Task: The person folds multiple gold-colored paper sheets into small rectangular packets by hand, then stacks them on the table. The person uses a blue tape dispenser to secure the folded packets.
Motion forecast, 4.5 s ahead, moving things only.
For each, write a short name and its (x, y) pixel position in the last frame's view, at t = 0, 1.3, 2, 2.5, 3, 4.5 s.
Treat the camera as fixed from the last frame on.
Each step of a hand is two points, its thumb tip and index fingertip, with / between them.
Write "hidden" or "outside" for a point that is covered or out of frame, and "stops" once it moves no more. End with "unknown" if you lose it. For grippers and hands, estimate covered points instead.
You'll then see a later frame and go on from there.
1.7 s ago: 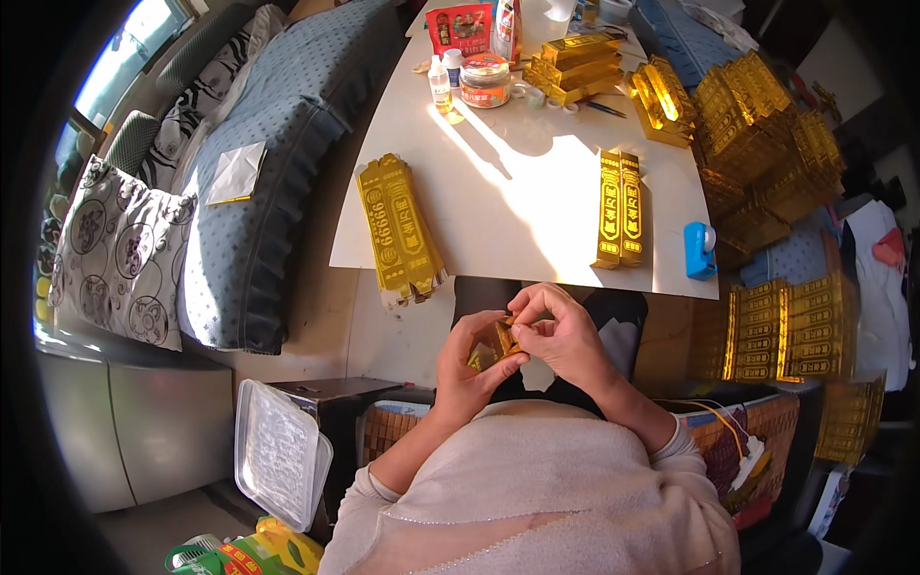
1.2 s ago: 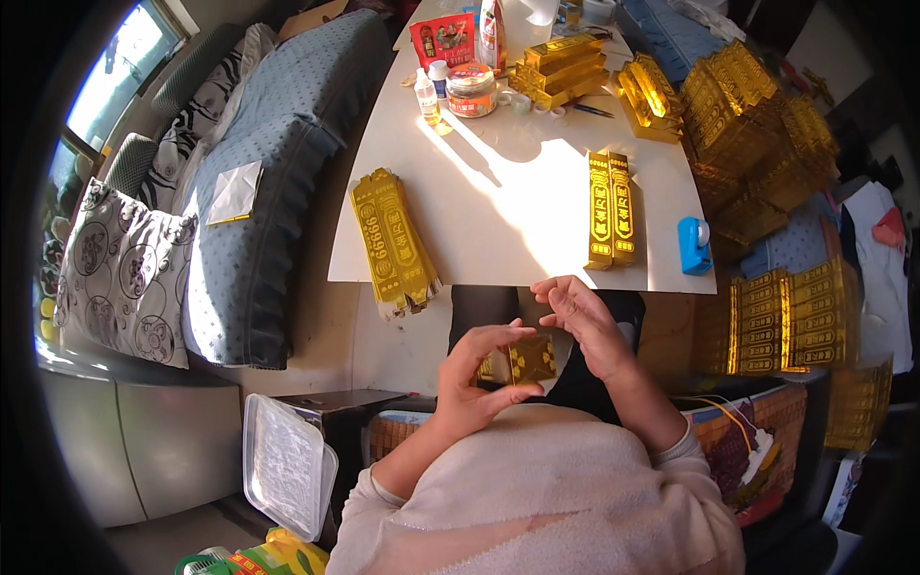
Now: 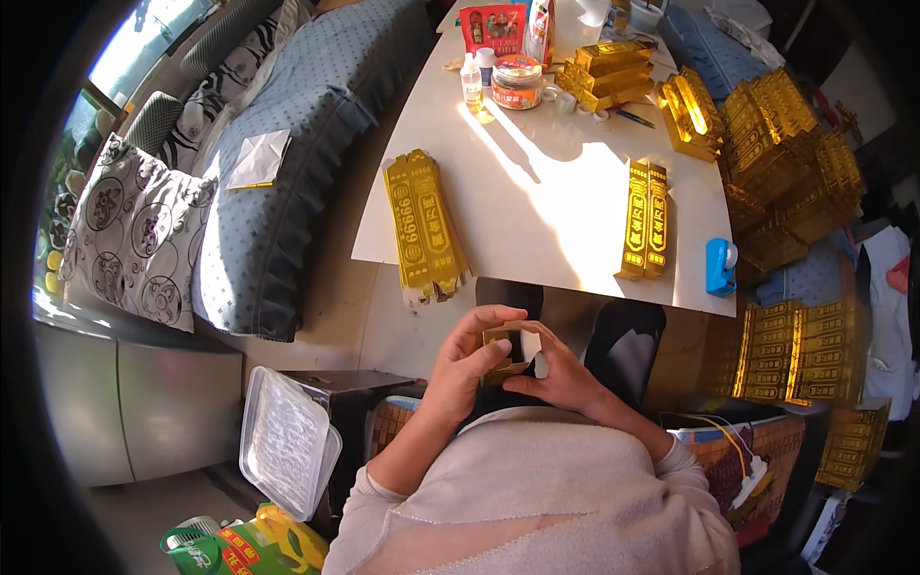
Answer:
gold paper box: (510, 354) (517, 358) (525, 351) (529, 348) (583, 298) (622, 209)
left hand: (507, 344)/(514, 314) (541, 390)/(516, 330) (545, 386)/(520, 324) (547, 375)/(521, 324) (540, 360)/(528, 319) (580, 240)/(573, 193)
right hand: (508, 375)/(509, 329) (529, 347)/(535, 338) (533, 344)/(534, 324) (537, 349)/(533, 321) (631, 264)/(634, 224) (643, 312)/(659, 284)

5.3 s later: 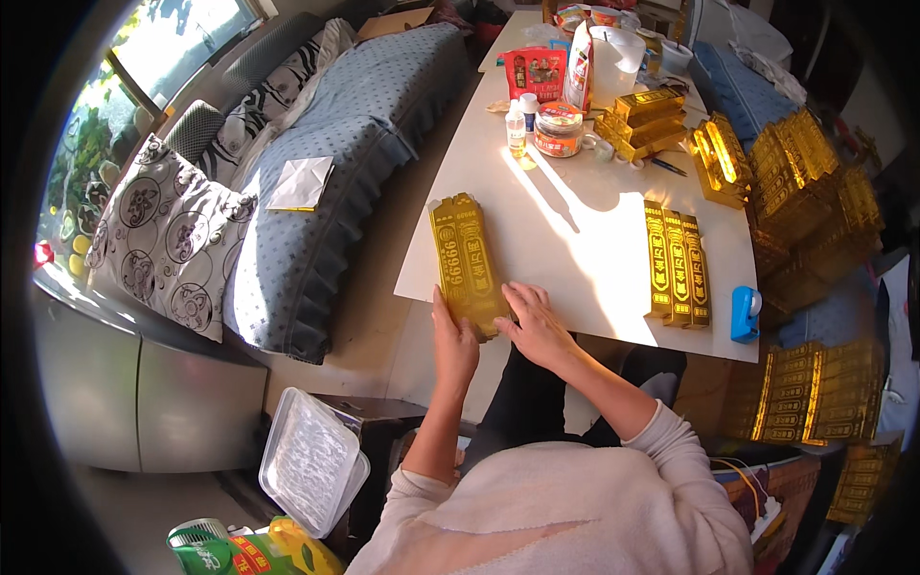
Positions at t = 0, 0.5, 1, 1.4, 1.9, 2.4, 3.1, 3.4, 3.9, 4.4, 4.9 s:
gold paper box: (467, 264) (464, 265) (457, 263) (440, 259) (477, 277) (483, 276) (518, 295) (514, 299) (559, 347) (527, 337) (529, 343)
left hand: (459, 320)/(434, 285) (467, 325)/(444, 288) (461, 320)/(439, 290) (462, 303)/(466, 281) (451, 292)/(498, 282) (484, 298)/(524, 291) (506, 275)/(515, 269) (501, 268)/(503, 267) (564, 312)/(563, 307) (506, 277)/(516, 265) (549, 330)/(528, 292)
right hand: (499, 322)/(510, 286) (494, 314)/(506, 284) (487, 315)/(489, 278) (470, 359)/(467, 306) (506, 368)/(502, 309) (537, 342)/(528, 315) (560, 358)/(549, 326) (570, 369)/(558, 340) (553, 346)/(550, 325) (546, 391)/(546, 381) (526, 408)/(532, 353)

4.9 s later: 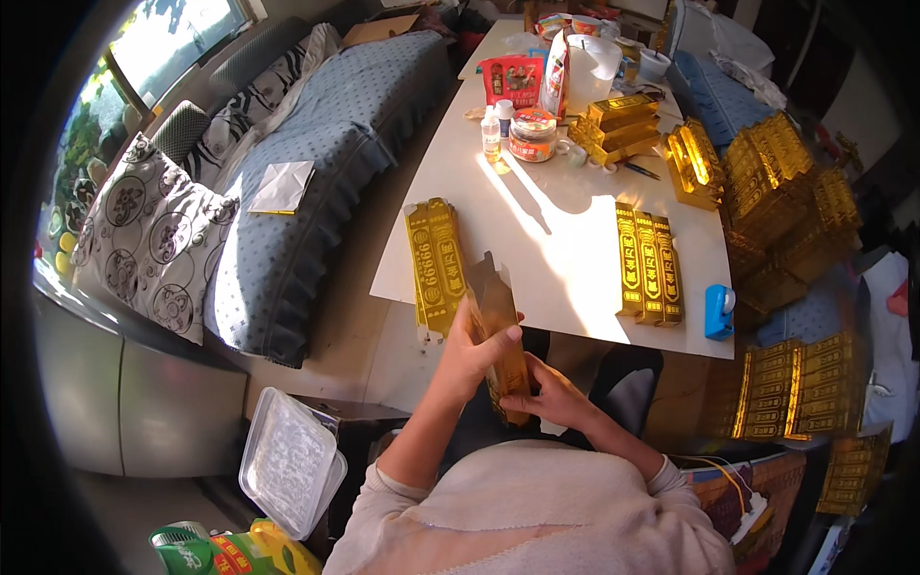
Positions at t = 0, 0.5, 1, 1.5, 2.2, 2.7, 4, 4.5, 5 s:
gold paper box: (499, 338) (502, 364) (501, 388) (510, 388) (524, 387) (549, 388) (508, 390) (518, 389) (521, 396)
left hand: (518, 324)/(498, 289) (470, 331)/(502, 314) (500, 363)/(508, 336) (512, 375)/(510, 360) (543, 409)/(525, 361) (564, 415)/(550, 362) (508, 386)/(516, 355) (524, 398)/(518, 379) (548, 422)/(527, 372)
right hand: (498, 404)/(504, 351) (501, 391)/(505, 351) (506, 399)/(507, 360) (519, 366)/(519, 351) (530, 374)/(538, 368) (576, 349)/(563, 349) (513, 407)/(517, 366) (540, 376)/(532, 365) (534, 388)/(542, 377)

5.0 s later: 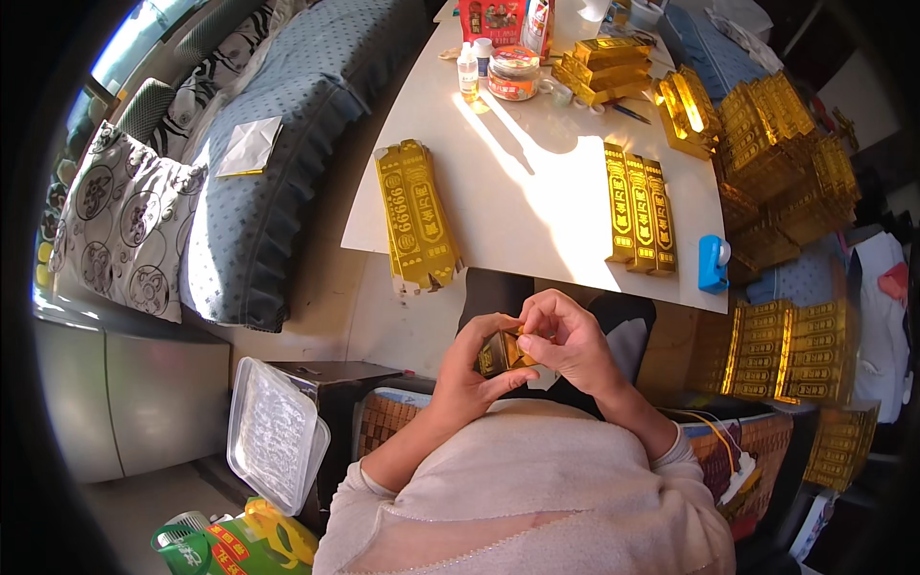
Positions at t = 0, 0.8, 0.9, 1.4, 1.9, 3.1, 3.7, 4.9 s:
gold paper box: (507, 352) (519, 346) (538, 328) (579, 214) (588, 202) stops
left hand: (537, 379)/(513, 324) (538, 376)/(504, 300) (535, 368)/(502, 294) (475, 302)/(469, 275) (459, 290)/(458, 270) (441, 248)/(383, 213) (399, 258)/(383, 257) (382, 258)/(382, 253)
right hand: (520, 342)/(530, 330) (523, 373)/(521, 317) (554, 350)/(562, 297) (575, 272)/(612, 247) (573, 260)/(611, 238) (547, 308)/(558, 288) (465, 305)/(460, 291) (451, 270)/(442, 275)

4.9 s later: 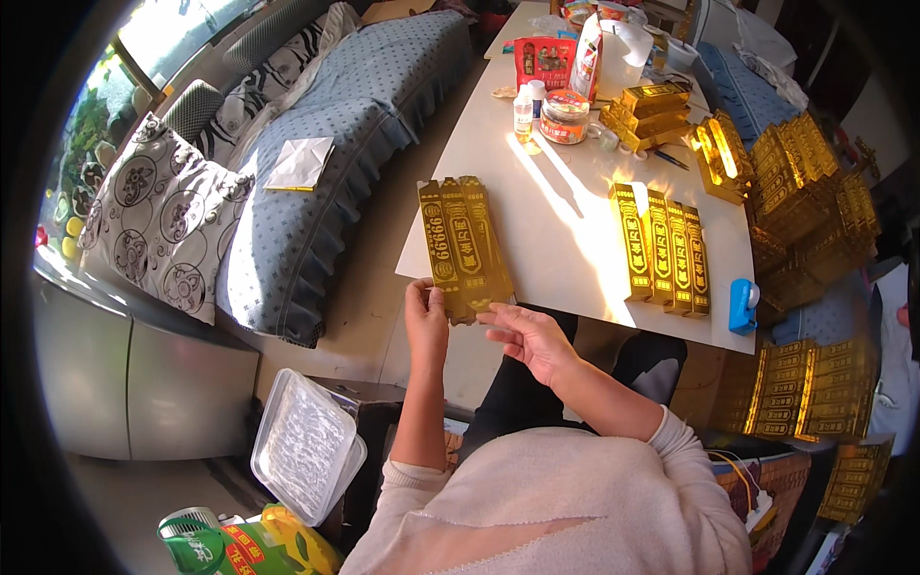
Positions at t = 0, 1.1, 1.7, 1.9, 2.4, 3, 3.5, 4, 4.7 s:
gold paper box: (460, 250) (495, 268) (512, 276) (518, 278) (570, 300) (605, 341) (590, 334) (564, 372) (554, 380)
left hand: (435, 287)/(435, 282) (476, 268)/(493, 249) (454, 249)/(495, 236) (475, 256)/(498, 244) (570, 324)/(554, 302) (576, 359)/(571, 358) (565, 392)/(572, 342) (497, 343)/(521, 319) (537, 353)/(531, 319)
right hand: (504, 304)/(494, 308) (533, 337)/(541, 320) (530, 371)/(531, 344) (542, 381)/(541, 349) (585, 332)/(587, 279) (590, 289)/(586, 279) (596, 309)/(568, 267) (548, 354)/(539, 307) (541, 375)/(528, 337)

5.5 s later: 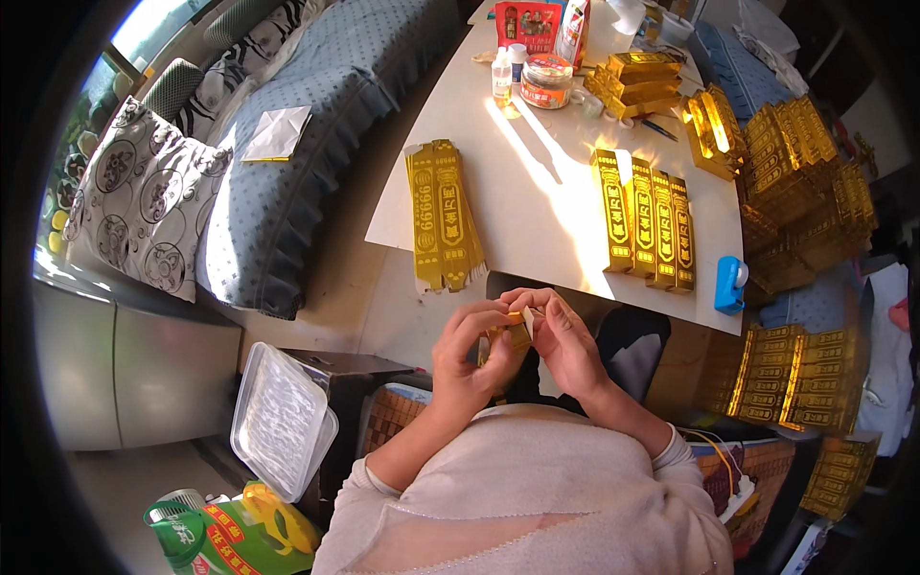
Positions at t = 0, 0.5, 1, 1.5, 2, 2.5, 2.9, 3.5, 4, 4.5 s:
gold paper box: (507, 342) (512, 342) (515, 346) (564, 314) (496, 334) (500, 357) (511, 357) (519, 356) (520, 355) (583, 289)
left hand: (503, 336)/(503, 321) (532, 356)/(507, 317) (538, 363)/(517, 318) (566, 403)/(600, 383) (463, 305)/(481, 269) (493, 347)/(501, 308) (510, 350)/(506, 327) (536, 376)/(514, 329) (539, 374)/(519, 327) (517, 341)/(494, 292)
right hand: (531, 315)/(519, 308) (521, 329)/(524, 319) (528, 333)/(532, 323) (591, 301)/(555, 282) (499, 374)/(493, 326) (509, 371)/(506, 333) (516, 338)/(517, 316) (525, 338)/(529, 331) (526, 344)/(532, 332) (621, 313)/(644, 266)

